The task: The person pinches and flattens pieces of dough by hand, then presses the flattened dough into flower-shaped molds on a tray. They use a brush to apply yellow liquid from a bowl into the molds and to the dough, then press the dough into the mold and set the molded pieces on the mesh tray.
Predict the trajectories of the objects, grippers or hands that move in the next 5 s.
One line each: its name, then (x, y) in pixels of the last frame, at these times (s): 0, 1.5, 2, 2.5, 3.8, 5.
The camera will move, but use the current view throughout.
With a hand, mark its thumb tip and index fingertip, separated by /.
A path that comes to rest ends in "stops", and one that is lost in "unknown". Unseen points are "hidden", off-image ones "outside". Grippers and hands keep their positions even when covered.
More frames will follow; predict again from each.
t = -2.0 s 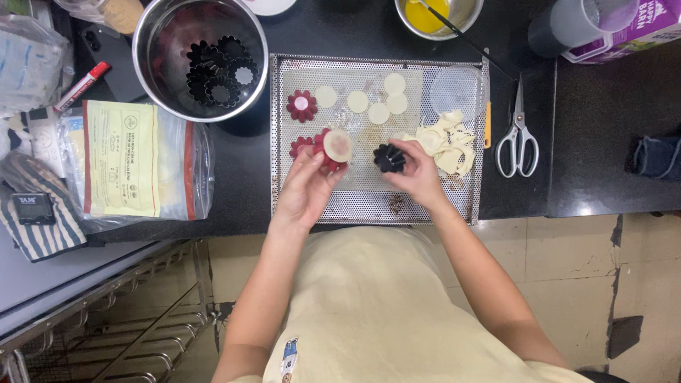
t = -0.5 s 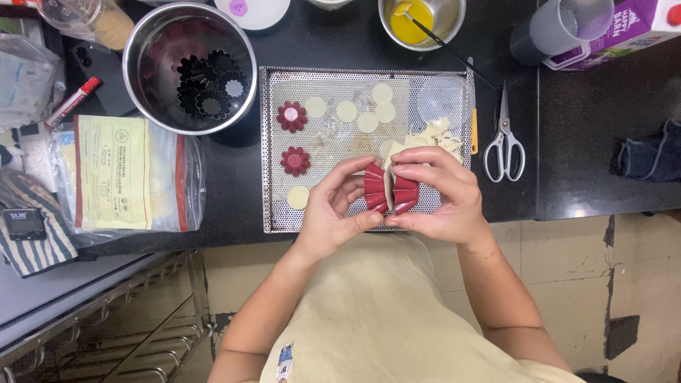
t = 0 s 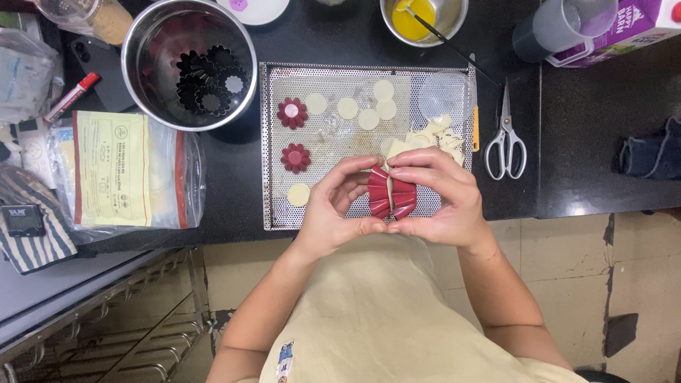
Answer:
red fluted flower mold: (403, 196) (387, 187) (383, 192) (384, 220) (345, 169) (328, 140)
red fluted flower mold: (295, 157) (295, 157) (295, 157) (295, 157) (295, 157) (316, 172)
left hand: (381, 231)/(375, 159) (361, 198)/(378, 190) (379, 212)/(375, 181) (377, 241)/(370, 219) (344, 183)/(329, 158) (290, 165)/(329, 144)
right hand: (386, 230)/(394, 172) (388, 218)/(397, 179) (389, 212)/(391, 188) (387, 237)/(392, 219) (336, 177)/(331, 150) (316, 197)/(316, 147)

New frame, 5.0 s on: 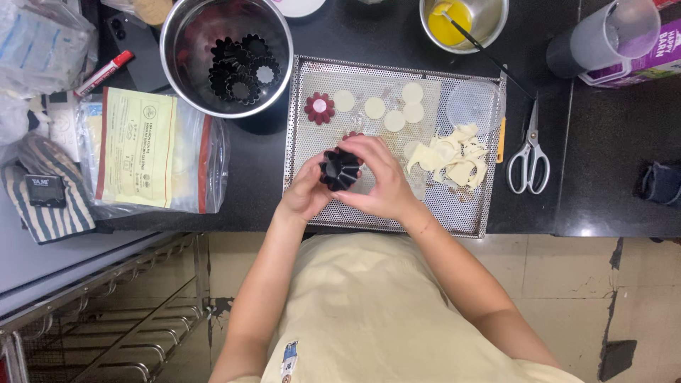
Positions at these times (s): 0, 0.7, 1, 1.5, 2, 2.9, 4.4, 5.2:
red fluted flower mold: (339, 169) (322, 148) stops
round dough disc: (375, 107) (375, 107) (375, 107) (375, 107) (375, 107) (375, 107) (372, 178) (372, 178)
long black-handled brush: (485, 52) (485, 52) (485, 52) (498, 40) (529, 95) (552, 99) (471, 193) (436, 198)
left hand: (315, 160)/(352, 143) (337, 156)/(323, 122) (328, 169)/(321, 156) (339, 147)/(338, 138) (341, 93)/(344, 82) (369, 107)/(361, 104) (371, 173)/(362, 172) (366, 172)/(359, 172)
right hand: (335, 194)/(341, 144) (345, 158)/(350, 120) (379, 123)/(391, 105) (528, 20)/(522, 12) (542, 107)/(534, 104) (608, 93)/(595, 94) (493, 193)/(488, 188) (454, 203)/(448, 197)

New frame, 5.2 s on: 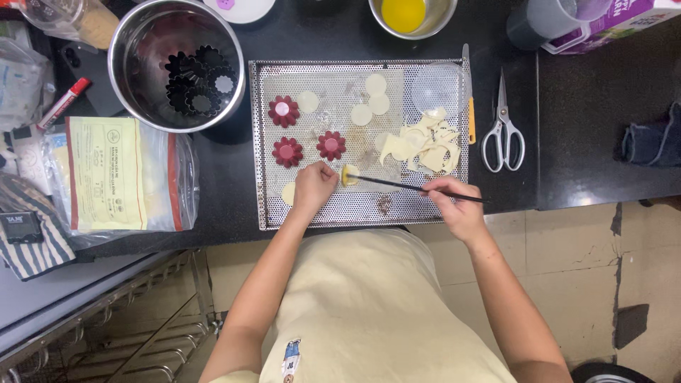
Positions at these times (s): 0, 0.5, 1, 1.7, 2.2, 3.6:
round dough disc: (349, 174) (349, 175) (350, 169) (351, 172) (350, 169) (333, 142)
long black-handled brush: (415, 187) (461, 179) (438, 185) (413, 188) (435, 176) (444, 36)
left hand: (344, 169)/(337, 170) (348, 164)/(344, 160) (343, 161)/(338, 157) (347, 162)/(339, 159) (345, 161)/(340, 160) (331, 122)/(325, 114)
right hand: (433, 189)/(427, 185) (485, 177)/(478, 173) (452, 182)/(447, 177) (427, 191)/(422, 186) (446, 170)/(441, 166) (326, 130)/(331, 132)

